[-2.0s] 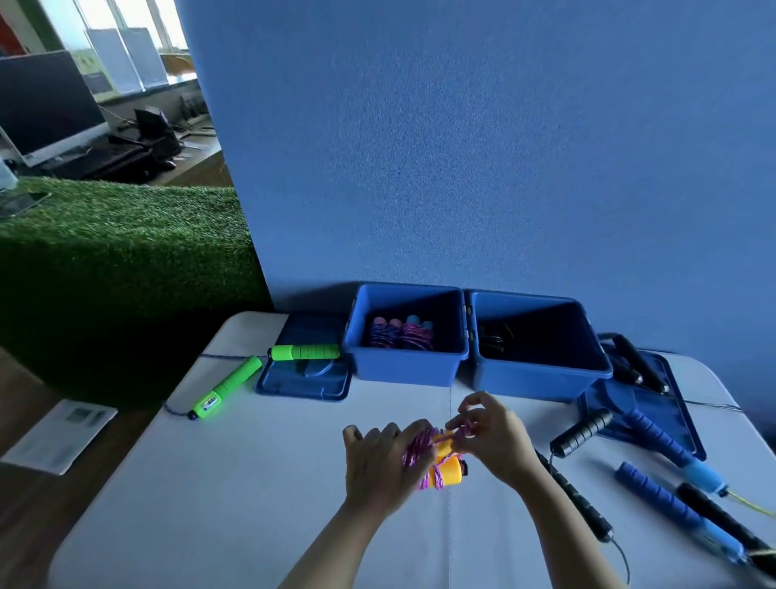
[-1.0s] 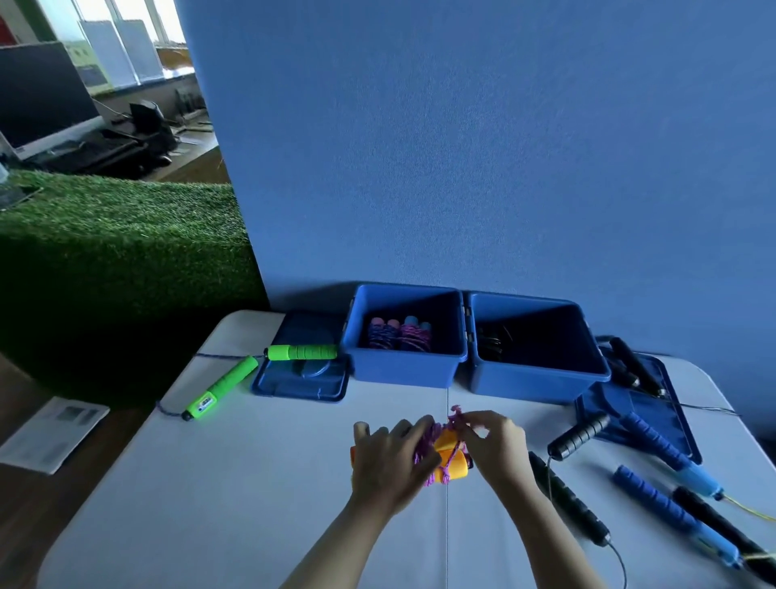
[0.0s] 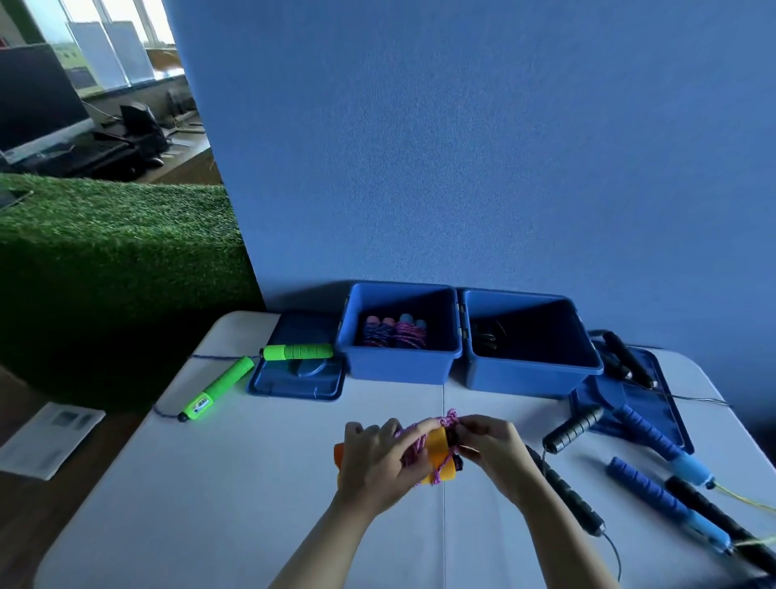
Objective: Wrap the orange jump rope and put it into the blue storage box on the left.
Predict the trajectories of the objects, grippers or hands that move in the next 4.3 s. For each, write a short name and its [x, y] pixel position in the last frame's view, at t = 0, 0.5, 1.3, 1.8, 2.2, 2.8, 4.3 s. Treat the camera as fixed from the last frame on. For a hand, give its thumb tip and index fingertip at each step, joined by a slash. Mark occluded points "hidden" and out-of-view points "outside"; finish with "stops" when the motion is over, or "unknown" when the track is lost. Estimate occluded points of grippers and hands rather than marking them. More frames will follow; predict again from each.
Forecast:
orange-handled jump rope with purple cord: [410, 454] [401, 444] [418, 445] [421, 427] [419, 408] [420, 412] [371, 328]
left hand: [425, 448]/[436, 419] [414, 424]/[411, 399] [424, 401]/[416, 406] [432, 383]/[427, 386] [413, 354]/[418, 361] [408, 361]/[418, 373] [354, 323]/[347, 315]
right hand: [457, 432]/[448, 434] [446, 428]/[434, 414] [439, 419]/[437, 403] [436, 402]/[434, 399] [414, 402]/[452, 347] [407, 432]/[440, 349] [361, 333]/[384, 308]

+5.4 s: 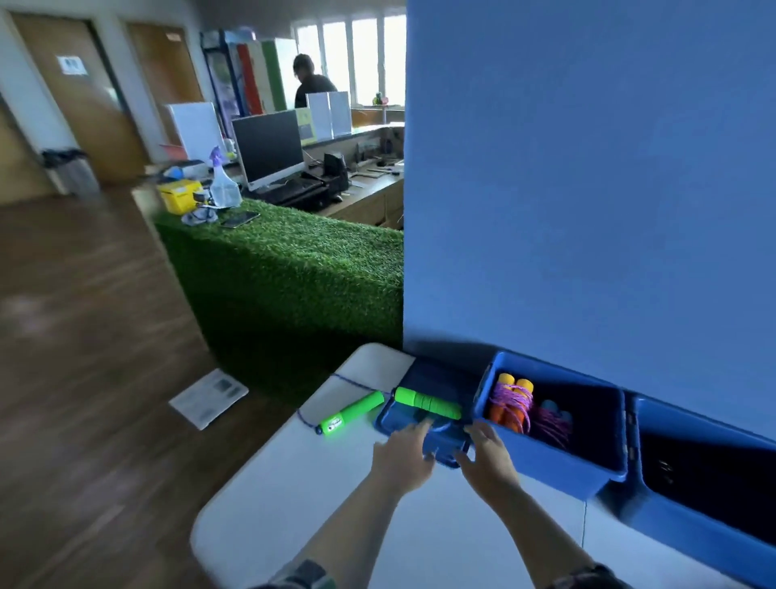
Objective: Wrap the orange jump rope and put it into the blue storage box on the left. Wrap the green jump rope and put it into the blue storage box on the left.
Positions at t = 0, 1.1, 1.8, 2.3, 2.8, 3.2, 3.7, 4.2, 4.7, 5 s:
green-handled jump rope with blue cord: [375, 400] [373, 397] [367, 436] [432, 506] [442, 519] [449, 517] [465, 537] [461, 525] [453, 512] [450, 535]
left hand: [431, 450]/[430, 416] [345, 421]/[359, 395] [322, 447]/[348, 435] [402, 523]/[421, 501] [433, 536]/[444, 486] [449, 537]/[437, 495] [475, 556]/[448, 528] [446, 529]/[447, 503] [434, 524]/[446, 512] [438, 543]/[457, 498]
right hand: [456, 448]/[465, 425] [412, 417]/[423, 392] [400, 423]/[400, 415] [443, 494]/[443, 473] [458, 559]/[467, 504] [476, 534]/[500, 509] [481, 544]/[481, 545] [475, 551]/[469, 519] [447, 563]/[480, 508] [455, 565]/[467, 502]

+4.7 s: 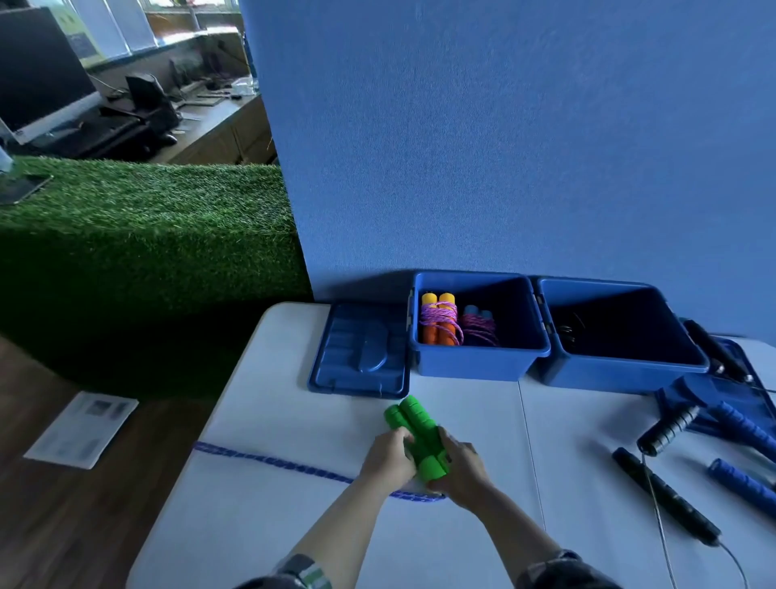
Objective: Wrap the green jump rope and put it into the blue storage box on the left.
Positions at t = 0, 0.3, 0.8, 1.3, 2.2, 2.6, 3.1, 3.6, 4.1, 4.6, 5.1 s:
green-handled jump rope with blue cord: [417, 440] [421, 461] [405, 461] [390, 465] [387, 458] [416, 448] [465, 376] [465, 329] [444, 304] [377, 303] [418, 330]
left hand: [405, 459]/[412, 442] [413, 473]/[417, 425] [407, 486]/[386, 443] [395, 487]/[381, 438] [393, 481]/[384, 468] [418, 477]/[419, 428] [454, 415]/[480, 389] [463, 367]/[484, 340] [459, 308]/[454, 281] [395, 302]/[386, 277] [442, 358]/[443, 323]
right hand: [427, 486]/[439, 425] [434, 485]/[427, 425] [430, 472]/[438, 441] [415, 455]/[413, 449] [421, 446]/[418, 454] [447, 433]/[444, 433] [501, 354]/[501, 366] [509, 324]/[492, 333] [453, 357]/[448, 387] [489, 386]/[522, 408] [531, 373]/[532, 374]

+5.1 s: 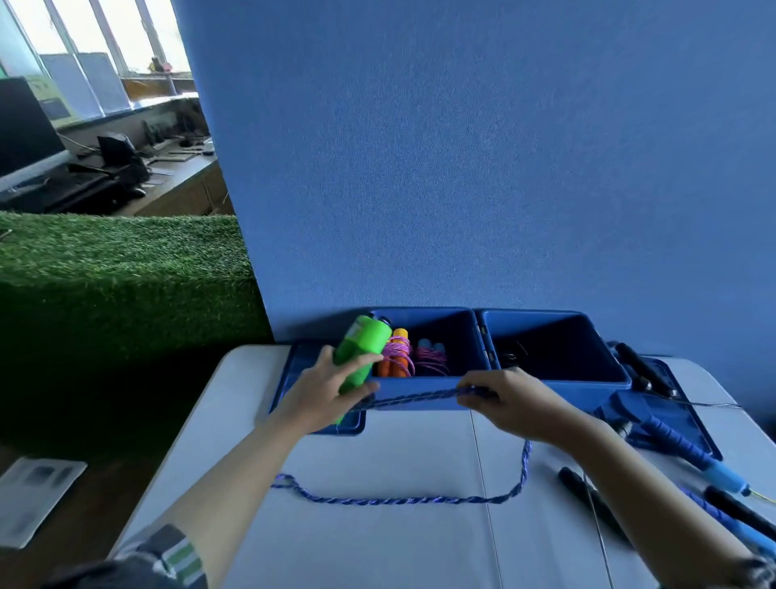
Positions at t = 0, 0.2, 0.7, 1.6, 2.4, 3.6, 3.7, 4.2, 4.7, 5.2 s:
green-handled jump rope with blue cord: [356, 361] [402, 405] [418, 430] [333, 354] [396, 455] [186, 431] [201, 450] [378, 496] [455, 464] [444, 390]
left hand: [380, 386]/[382, 354] [404, 455]/[409, 363] [410, 455]/[425, 387] [335, 346]/[321, 347] [400, 473]/[398, 416] [201, 431]/[164, 411] [213, 447]/[178, 422] [376, 496]/[364, 445] [479, 487]/[456, 427] [469, 407]/[431, 363]
right hand: [459, 395]/[460, 396] [449, 383]/[450, 381] [462, 391]/[445, 391] [384, 451]/[399, 468] [413, 407]/[418, 414] [250, 476]/[263, 480] [252, 482]/[261, 485] [378, 454]/[387, 458] [479, 431]/[481, 441] [473, 430]/[467, 448]

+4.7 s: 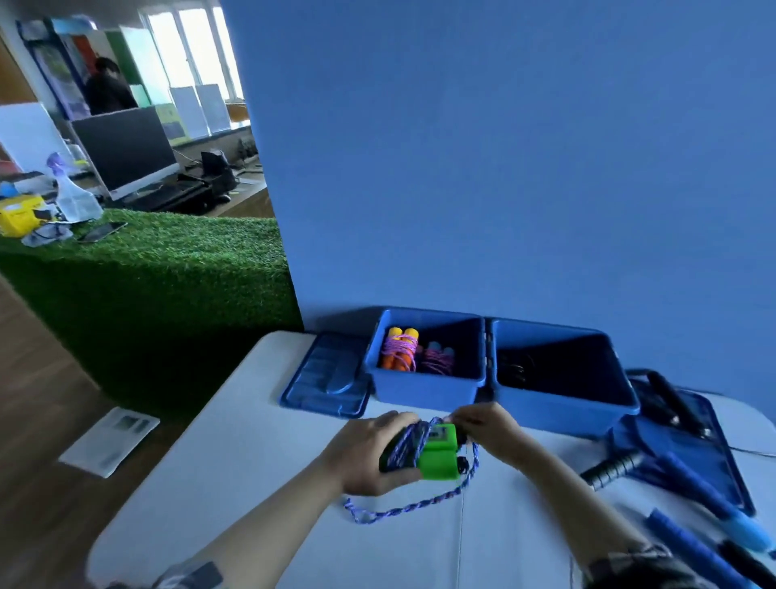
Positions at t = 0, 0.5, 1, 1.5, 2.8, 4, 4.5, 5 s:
green-handled jump rope with blue cord: [415, 448] [416, 380] [360, 383] [383, 453] [370, 403] [391, 459] [391, 454] [381, 441]
left hand: [425, 469]/[420, 414] [427, 395]/[408, 354] [372, 391]/[350, 358] [390, 472]/[395, 429] [380, 418]/[377, 377] [405, 461]/[404, 425] [400, 451]/[403, 426] [394, 434]/[389, 419]
right hand: [448, 425]/[446, 433] [443, 423]/[433, 437] [398, 452]/[392, 472] [411, 447]/[415, 461] [401, 462]/[398, 468] [421, 456]/[417, 448] [447, 438]/[436, 433] [425, 444]/[420, 447]

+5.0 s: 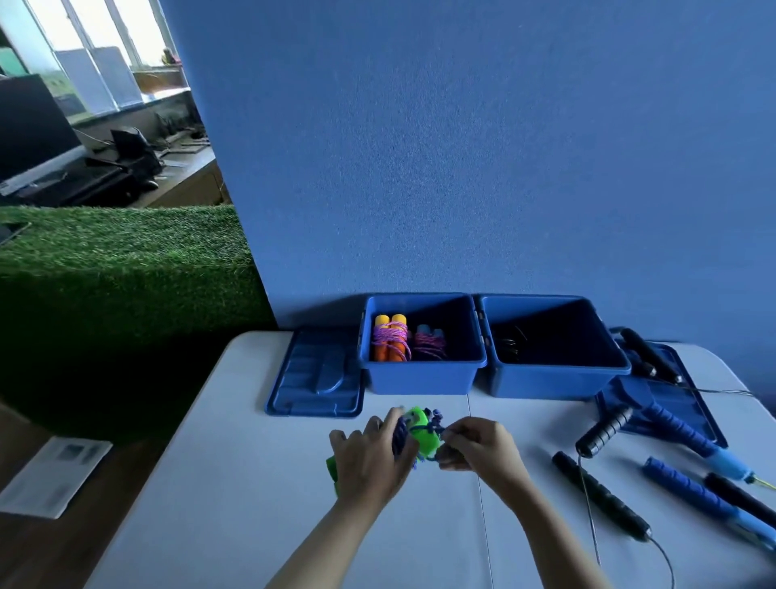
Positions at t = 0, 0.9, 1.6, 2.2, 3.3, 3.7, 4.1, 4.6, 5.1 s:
green-handled jump rope with blue cord: [400, 442] [411, 454] [410, 452] [403, 448] [404, 452] [404, 447] [403, 448] [414, 436] [421, 427]
left hand: [413, 434]/[403, 417] [422, 452]/[432, 426] [425, 449]/[436, 421] [414, 436]/[406, 404] [430, 440]/[414, 412] [428, 439]/[418, 411] [417, 439]/[406, 411] [405, 404]/[403, 397] [415, 392]/[397, 376]
right hand: [447, 439]/[444, 443] [454, 428]/[451, 434] [456, 425]/[451, 430] [443, 424]/[435, 421] [458, 415]/[461, 462] [455, 430]/[456, 439] [450, 433]/[443, 443] [426, 417]/[422, 410] [408, 451]/[431, 383]

